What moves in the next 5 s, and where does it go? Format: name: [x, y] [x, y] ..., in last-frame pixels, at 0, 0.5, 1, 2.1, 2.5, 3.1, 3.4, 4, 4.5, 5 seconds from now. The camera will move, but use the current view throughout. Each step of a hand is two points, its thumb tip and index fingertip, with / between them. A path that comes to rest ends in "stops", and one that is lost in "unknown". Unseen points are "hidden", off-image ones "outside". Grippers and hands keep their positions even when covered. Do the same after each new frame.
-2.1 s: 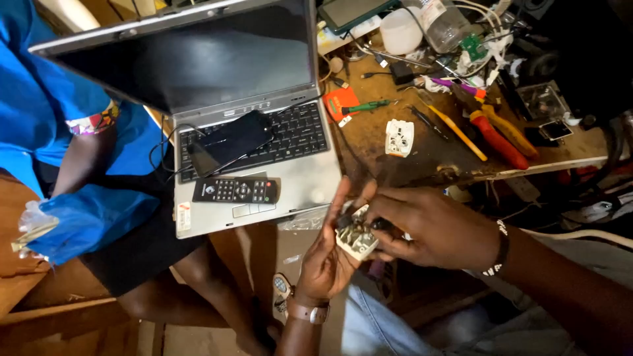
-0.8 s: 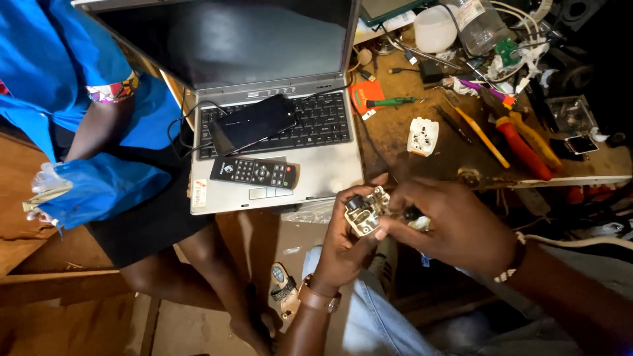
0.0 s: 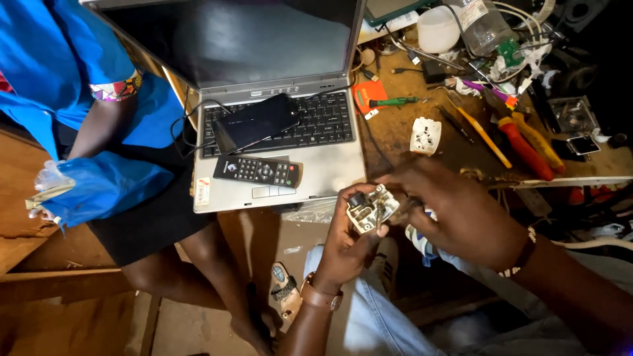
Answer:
open white plug adapter with metal contacts: [372, 210] [375, 209] [372, 207] [369, 208] [374, 205] [370, 211] [367, 210] [366, 203] [357, 209] [366, 209]
small black-handled screwdriver: [408, 205] [404, 211] [400, 212] [401, 207] [406, 197] [403, 199] [402, 200] [400, 201] [386, 225] [411, 198]
left hand: [385, 228]/[371, 191] [389, 222]/[381, 190] [383, 227]/[376, 189] [377, 226]/[373, 191] [381, 216]/[376, 187] [386, 225]/[375, 184] [385, 226]/[375, 187] [380, 210]/[365, 184] [378, 223]/[364, 187] [385, 220]/[366, 196]
right hand: [410, 211]/[380, 180] [385, 218]/[393, 215] [385, 214]/[389, 213] [377, 210]/[384, 204] [392, 204]/[393, 201] [394, 225]/[367, 220] [398, 213]/[368, 216] [382, 203]/[385, 201] [374, 222]/[361, 205] [392, 201]/[385, 185]

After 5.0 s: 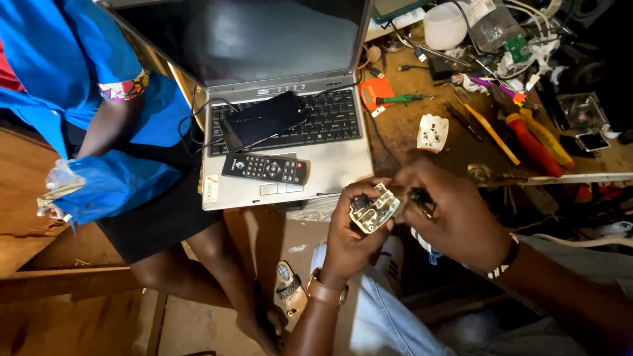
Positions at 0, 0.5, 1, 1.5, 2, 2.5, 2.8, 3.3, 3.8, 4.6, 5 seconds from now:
small black-handled screwdriver: [419, 198] [410, 210] [413, 198] [410, 202] [402, 210] [395, 217] [397, 216] [399, 213] [402, 211] hidden hidden
right hand: [401, 201]/[394, 185] [383, 217]/[389, 204] [410, 205]/[399, 197] [405, 210]/[396, 199] [403, 215]/[379, 191] [404, 212]/[386, 184] [392, 219]/[401, 207] [396, 207]/[403, 199] [409, 215]/[400, 205] [396, 208]/[392, 190] [400, 207]/[377, 180]

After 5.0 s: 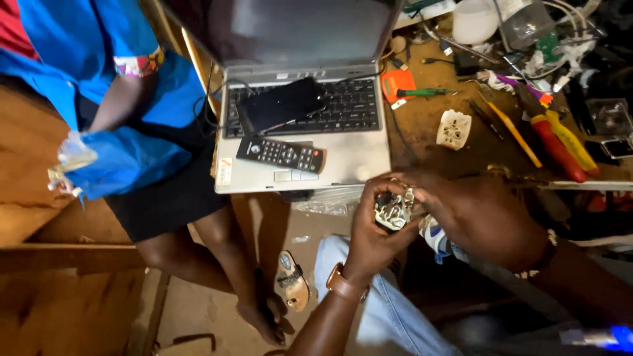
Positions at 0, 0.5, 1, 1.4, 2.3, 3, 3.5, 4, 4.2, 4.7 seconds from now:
open white plug adapter with metal contacts: [394, 208] [400, 210] [398, 208] [401, 212] [401, 202] [406, 209] [394, 206] [393, 206] [391, 209] [399, 210]
small black-handled screwdriver: hidden hidden hidden hidden [430, 187] [419, 199] [409, 198] [413, 201] [413, 203] [456, 167]
left hand: [423, 217]/[402, 193] [427, 220]/[410, 195] [419, 219]/[403, 195] [424, 221]/[408, 191] [430, 215]/[404, 192] [434, 227]/[403, 182] [421, 225]/[399, 178] [421, 222]/[399, 180] [419, 238]/[399, 183] [429, 233]/[408, 196]
right hand: [421, 201]/[398, 172] [424, 202]/[397, 188] [425, 203]/[413, 183] [418, 199]/[413, 192] [424, 193]/[427, 197] [406, 209]/[412, 206] [402, 206]/[402, 199] [400, 208]/[403, 198] [399, 210]/[398, 202] [450, 172]/[462, 192]

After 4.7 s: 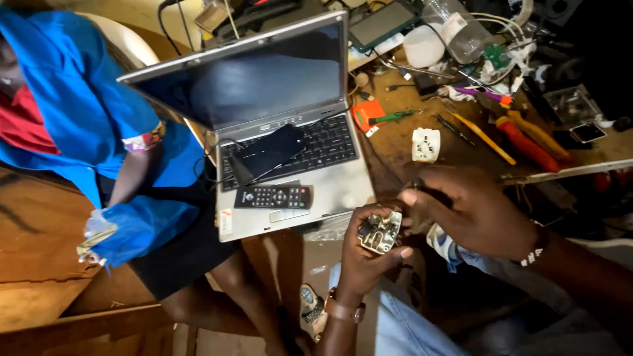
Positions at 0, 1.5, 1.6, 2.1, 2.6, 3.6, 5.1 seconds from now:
small black-handled screwdriver: [412, 187] hidden hidden hidden hidden [405, 219] [419, 203]
left hand: [409, 248]/[386, 217] [406, 241]/[387, 224] [408, 241]/[387, 222] [411, 243]/[386, 222] [414, 242]/[385, 221] [412, 240]/[381, 207] [412, 237]/[367, 206]
right hand: [407, 192]/[425, 207] [401, 231]/[374, 210] [400, 234]/[370, 214] [400, 226]/[379, 207] [411, 221]/[384, 195] [404, 233]/[392, 219] [398, 212]/[402, 207]

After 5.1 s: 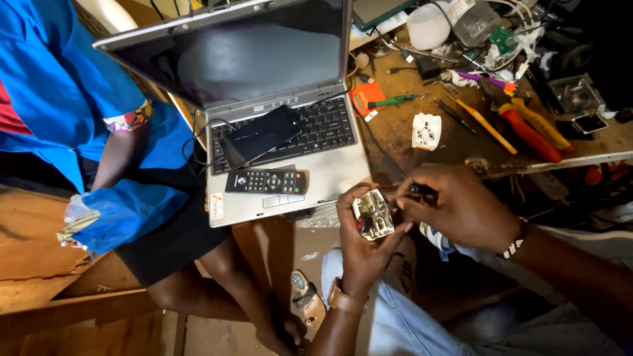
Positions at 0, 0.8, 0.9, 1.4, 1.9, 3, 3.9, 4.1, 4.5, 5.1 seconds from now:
small black-handled screwdriver: [418, 191] [406, 200] [406, 197] [404, 205] [405, 204] [394, 207] stops
left hand: [409, 226]/[364, 193] [403, 227]/[378, 192] [404, 223]/[377, 191] [403, 225]/[368, 185] [403, 225]/[368, 189] [408, 227]/[379, 192] stops
right hand: [397, 200]/[400, 196] [392, 215]/[396, 209] [391, 217]/[398, 209] [389, 207]/[392, 210] [391, 208]/[395, 209] [393, 216]/[382, 203] [395, 218]/[380, 188] [393, 220]/[394, 205] [396, 219]/[383, 198] [392, 218]/[390, 211]

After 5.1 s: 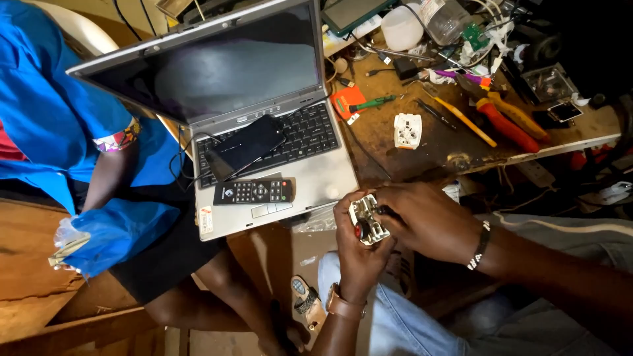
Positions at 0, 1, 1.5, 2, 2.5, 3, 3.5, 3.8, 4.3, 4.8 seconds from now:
small black-handled screwdriver: [383, 211] [382, 208] [382, 211] [400, 200] [379, 213] [392, 211] [376, 219] [385, 206] [383, 213] [396, 183]
right hand: [378, 219]/[375, 212] [392, 225]/[373, 209] [384, 222]/[369, 205] [385, 210]/[387, 203] [390, 224]/[358, 204] [371, 219]/[383, 211] [386, 226]/[366, 215] [380, 217]/[379, 206] [375, 221]/[377, 214] [390, 198]/[388, 196]

